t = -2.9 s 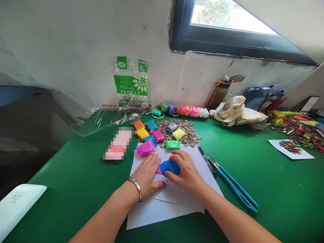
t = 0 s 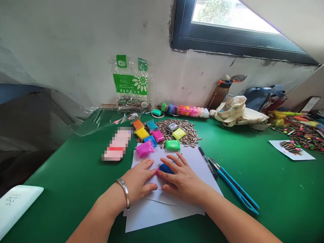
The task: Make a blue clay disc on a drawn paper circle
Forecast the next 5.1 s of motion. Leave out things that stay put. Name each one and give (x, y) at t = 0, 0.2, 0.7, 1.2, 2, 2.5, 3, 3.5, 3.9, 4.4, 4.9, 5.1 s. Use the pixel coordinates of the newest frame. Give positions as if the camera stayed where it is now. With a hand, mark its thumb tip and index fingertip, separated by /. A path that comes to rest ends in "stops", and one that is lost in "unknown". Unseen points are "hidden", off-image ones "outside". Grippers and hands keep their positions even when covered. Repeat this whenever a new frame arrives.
sunflower seed: hidden hidden hidden hidden hidden hidden hidden (180, 156) (179, 156) (162, 168) hidden hidden
left hand: (155, 187)/(159, 171) (156, 187)/(158, 173) (155, 187)/(158, 172) (154, 185)/(156, 170) (153, 186)/(156, 168) (153, 186)/(157, 168) (152, 186)/(157, 168) (153, 185)/(158, 167) (156, 180)/(159, 167) (156, 175)/(161, 173) stops
right hand: (163, 188)/(157, 174) (163, 187)/(157, 175) (160, 186)/(156, 171) (159, 187)/(155, 175) (161, 186)/(157, 172) (165, 188)/(160, 177) (162, 192)/(157, 177) (184, 155)/(178, 154) (181, 156)/(180, 157) (169, 164)/(164, 168) (163, 171)/(161, 174) (163, 171)/(162, 174)

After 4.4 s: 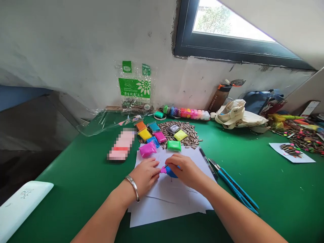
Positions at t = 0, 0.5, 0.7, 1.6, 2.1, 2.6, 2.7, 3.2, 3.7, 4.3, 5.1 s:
sunflower seed: (166, 167) hidden hidden (164, 170) (176, 158) stops
left hand: (159, 174)/(164, 172) (158, 174)/(163, 174) (158, 174)/(162, 174) (160, 174)/(163, 173) (161, 179)/(166, 174) (162, 182)/(167, 171) (162, 181)/(168, 171) (163, 179)/(167, 168) (161, 178)/(165, 169) (161, 180)/(163, 168) (161, 173)/(165, 167)
right hand: (172, 163)/(167, 167) (165, 170)/(164, 173) (166, 170)/(165, 173) (169, 168)/(166, 171) (179, 156)/(176, 158) stops

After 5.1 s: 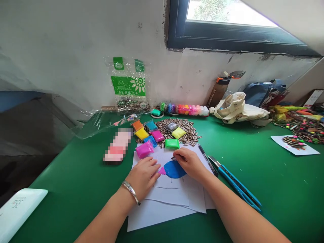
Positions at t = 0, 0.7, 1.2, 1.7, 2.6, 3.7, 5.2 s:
sunflower seed: (173, 157) (173, 158) (173, 158) (173, 158) hidden (168, 162) (168, 160)
left hand: (158, 174)/(162, 167) (161, 171)/(165, 168) (160, 171)/(165, 169) (158, 171)/(166, 165) (157, 173)/(164, 166) (157, 182)/(163, 176) (161, 189)/(163, 168)
right hand: (177, 156)/(173, 158) (177, 156)/(173, 158) (177, 155)/(173, 158) (176, 155)/(173, 158) (164, 170)/(163, 173) (171, 159)/(167, 163) (173, 158)/(169, 160)

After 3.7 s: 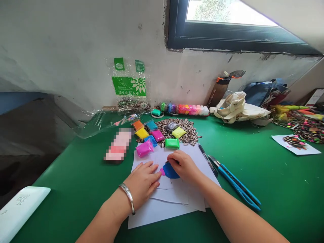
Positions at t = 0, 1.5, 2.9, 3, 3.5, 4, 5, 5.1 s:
sunflower seed: (168, 161) (168, 159) (176, 156) (176, 156) (178, 156) (177, 155) hidden hidden
blue clay disc with pink tip: (171, 170) (172, 169) (175, 165) (175, 165) (179, 163) (179, 163) (174, 162) (174, 162)
small white paper with drawing: (170, 181) (171, 180) (177, 173) stops
left hand: (157, 181)/(163, 175) (161, 187)/(162, 167) (178, 185)/(175, 162) (178, 186)/(175, 162) (187, 186)/(180, 161) (188, 183)/(179, 158) (186, 185)/(178, 163) unknown
right hand: (170, 158)/(167, 162) (172, 157)/(168, 159) (179, 153)/(177, 157) (180, 154)/(179, 158) (181, 154)/(181, 158) (182, 154)/(181, 158) (181, 156)/(180, 161) (181, 156)/(180, 161)

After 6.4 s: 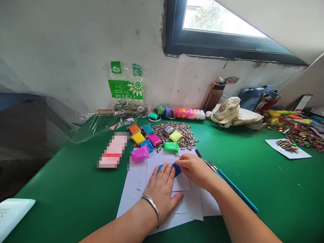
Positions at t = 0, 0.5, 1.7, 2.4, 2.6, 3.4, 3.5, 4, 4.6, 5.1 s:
black clay packet: (169, 130) (169, 130) (169, 130) (169, 130) (169, 130) (169, 130) (169, 130) (165, 131) (159, 146) (151, 167)
blue clay disc with pink tip: (173, 169) (173, 169) (171, 171) (167, 172) (164, 172) (163, 172) (164, 172) (163, 175) stops
small white paper with drawing: (178, 180) (178, 180) (174, 182) (167, 185) (162, 186) stops
left hand: (183, 193)/(176, 169) (183, 194)/(177, 170) (168, 192)/(170, 172) (157, 178)/(160, 163) (156, 177)/(160, 164) (156, 177)/(160, 165) (155, 177)/(160, 165) (155, 179)/(160, 167) (155, 172)/(160, 166) (155, 169)/(153, 158)
right hand: (182, 164)/(174, 167) (183, 167)/(172, 167) (181, 164)/(175, 165) (169, 174)/(176, 168) (164, 179)/(168, 166) (160, 179)/(164, 165) (162, 174)/(165, 162) (168, 135)/(167, 135) (172, 130)/(170, 131) (165, 160)/(166, 163)

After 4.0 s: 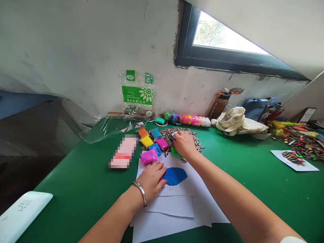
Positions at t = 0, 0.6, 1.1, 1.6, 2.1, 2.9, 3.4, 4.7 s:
black clay packet: (174, 135) (170, 149) (164, 168) stops
left hand: (164, 181)/(169, 169) (165, 174)/(169, 168) (167, 170)/(164, 160) (167, 170)/(166, 167) (168, 170)/(167, 164) (168, 170)/(168, 163) (166, 169)/(167, 162) (167, 168)/(168, 166)
right hand: (176, 140)/(175, 139) (181, 134)/(178, 135) (176, 162)/(176, 166) (175, 164)/(171, 161) (176, 164)/(171, 162) (175, 169)/(173, 165) (175, 167)/(175, 169) (178, 165)/(173, 170)

